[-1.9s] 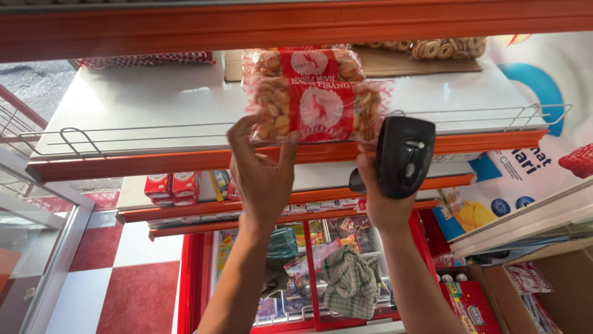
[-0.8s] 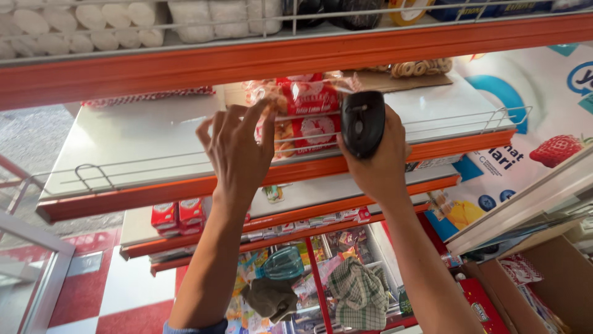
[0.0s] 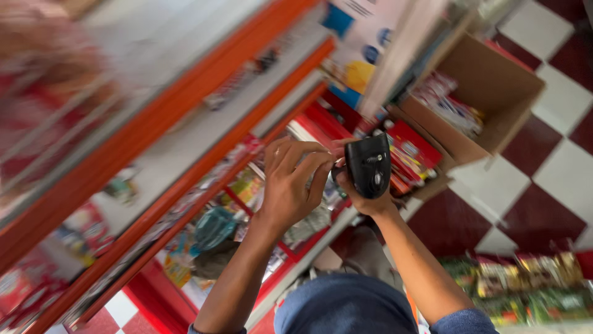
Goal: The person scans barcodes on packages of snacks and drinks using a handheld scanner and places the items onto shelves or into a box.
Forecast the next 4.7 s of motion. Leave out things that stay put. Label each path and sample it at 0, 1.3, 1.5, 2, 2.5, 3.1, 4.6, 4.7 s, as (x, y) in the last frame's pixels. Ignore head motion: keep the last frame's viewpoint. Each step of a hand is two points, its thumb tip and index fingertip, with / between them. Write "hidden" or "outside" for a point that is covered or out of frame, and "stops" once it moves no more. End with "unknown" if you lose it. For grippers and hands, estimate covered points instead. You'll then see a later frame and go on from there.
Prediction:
black handheld barcode scanner: (368, 165) (435, 155) (409, 155) (383, 162) (400, 158) (466, 177) (227, 241) (223, 240)
red and white Baliko packet: hidden (392, 142) (392, 142) (381, 152) (392, 152) (456, 159) outside outside
left hand: (328, 164)/(329, 158) (397, 154)/(389, 159) (399, 159)/(391, 164) (399, 163)/(391, 170) (397, 162)/(389, 166) (396, 165)/(393, 171) (187, 327)/(189, 319) outside/(183, 327)
right hand: (337, 175)/(338, 154) (421, 157)/(422, 158) (398, 156)/(397, 159) (373, 164)/(384, 165) (388, 162)/(396, 157) (449, 178)/(454, 172) (233, 256)/(226, 239) (229, 255)/(223, 240)

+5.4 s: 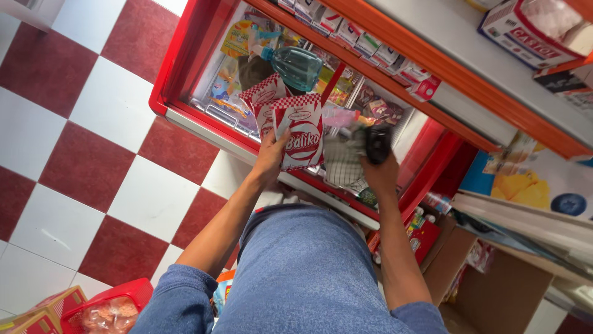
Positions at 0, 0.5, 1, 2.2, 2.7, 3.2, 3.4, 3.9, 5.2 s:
black handheld barcode scanner: (375, 144) (336, 159) (388, 125) (338, 58) outside hidden hidden hidden (348, 136)
red and white Baliko packet: (299, 133) (297, 142) (312, 149) outside hidden hidden hidden hidden hidden
red and white Baliko packet: hidden hidden hidden (225, 159) (225, 159) (225, 159) (225, 159) (225, 159) (318, 138)
green checkered cloth: (345, 160) (319, 160) (351, 138) (384, 117) stops
left hand: (290, 134)/(297, 131) (308, 148)/(319, 140) (289, 138)/(313, 136) (192, 28)/outside unknown
right hand: (362, 158)/(375, 147) (330, 172)/(342, 146) (365, 146)/(374, 134) (281, 66)/(298, 60) outside unknown

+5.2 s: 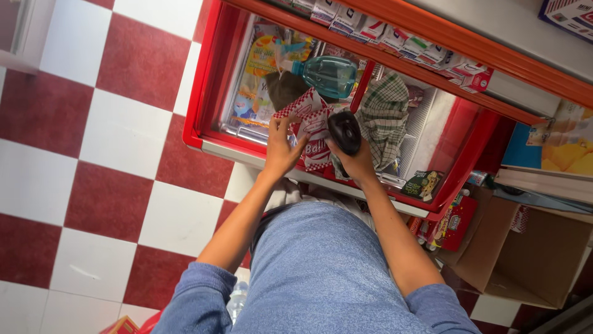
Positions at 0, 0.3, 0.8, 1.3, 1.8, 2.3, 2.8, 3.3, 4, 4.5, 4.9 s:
black handheld barcode scanner: (345, 133) (346, 126) (353, 112) (350, 116) (342, 119) (365, 86) outside hidden hidden outside (362, 88)
red and white Baliko packet: (316, 141) (313, 142) (312, 130) (301, 127) (289, 114) (315, 39) hidden hidden hidden hidden hidden
left hand: (306, 136)/(295, 117) (306, 130)/(296, 122) (312, 168)/(306, 164) (297, 144)/(298, 131) (282, 127)/(287, 119) (286, 118)/(298, 64) outside unknown
right hand: (329, 145)/(334, 138) (327, 138)/(332, 133) (333, 130)/(328, 116) (330, 136)/(332, 111) (318, 135)/(324, 124) (306, 106)/(318, 73) outside unknown

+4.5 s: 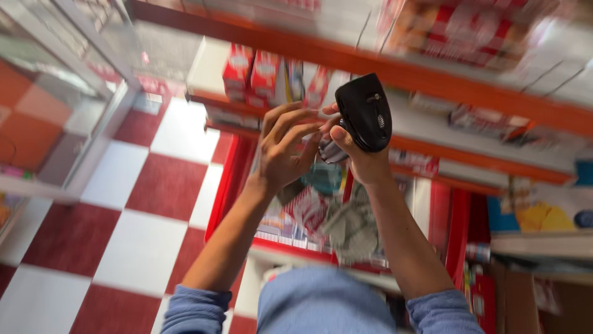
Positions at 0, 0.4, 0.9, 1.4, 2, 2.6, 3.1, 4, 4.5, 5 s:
black handheld barcode scanner: (364, 113) (346, 192) (333, 205) (336, 200) (333, 155) (311, 17) outside (418, 201) (446, 300) outside
red and white Baliko packet: (309, 212) (309, 212) (311, 215) (290, 208) (259, 138) (222, 4) outside hidden hidden hidden
left hand: (320, 133)/(319, 128) (306, 205)/(293, 191) (307, 212)/(291, 199) (265, 196)/(263, 197) (252, 161)/(202, 119) (213, 65)/outside outside (387, 186)/(391, 180) (427, 312)/(439, 286) outside
right hand: (332, 129)/(333, 107) (332, 201)/(336, 194) (323, 217)/(329, 208) (323, 213)/(326, 200) (307, 171)/(314, 147) (272, 40)/(289, 8) outside (388, 213)/(396, 188) (435, 294)/(434, 282) outside

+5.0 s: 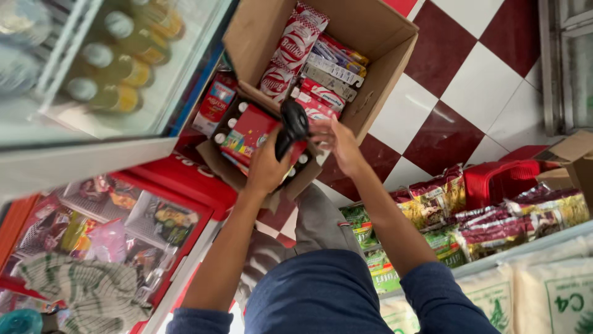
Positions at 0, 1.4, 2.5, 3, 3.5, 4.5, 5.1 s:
black handheld barcode scanner: (292, 125) (332, 112) (338, 114) (336, 124) (269, 160) (102, 244) (109, 205)
red and white Baliko packet: hidden (340, 103) (316, 135) (363, 136) (358, 137) (189, 147) (177, 152)
red and white Baliko packet: hidden hidden hidden hidden (345, 119) (160, 132) (160, 132)
red and white Baliko packet: hidden hidden hidden hidden (326, 136) (148, 166) (148, 166)
left hand: (292, 149)/(280, 124) (331, 139)/(320, 131) (336, 141)/(325, 132) (336, 144)/(323, 137) (275, 180)/(259, 174) (148, 238)/(135, 235) (167, 202)/(146, 196)
right hand: (336, 117)/(313, 125) (346, 105)/(348, 108) (320, 141)/(324, 136) (359, 139)/(366, 132) (367, 137)/(367, 118) (202, 141)/(205, 115) (170, 186)/(163, 171)

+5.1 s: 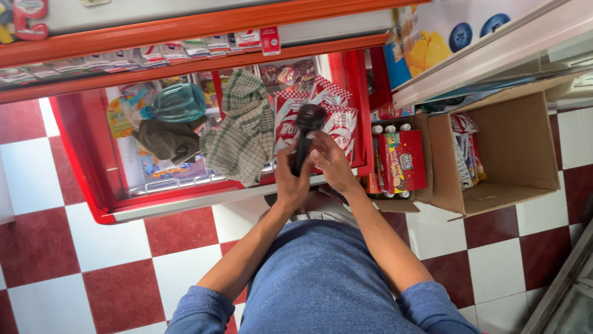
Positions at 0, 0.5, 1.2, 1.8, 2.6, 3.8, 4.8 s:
black handheld barcode scanner: (308, 128) (379, 125) (296, 89) (267, 87) (267, 87) (267, 87) hidden
red and white Baliko packet: (339, 132) (350, 140) (280, 177) (214, 155) (203, 99) (202, 125) outside
green checkered cloth: (239, 128) (239, 128) (239, 128) (239, 128) (234, 136) hidden (3, 254)
left hand: (308, 158)/(295, 143) (346, 147)/(330, 122) (262, 181)/(258, 164) (199, 159)/(202, 150) (187, 103)/(197, 101) (176, 101)/(193, 118) outside
right hand: (314, 149)/(311, 137) (362, 140)/(362, 134) (301, 108)/(300, 85) (256, 150)/(250, 120) (247, 180)/(245, 165) (218, 151)/(222, 135) outside

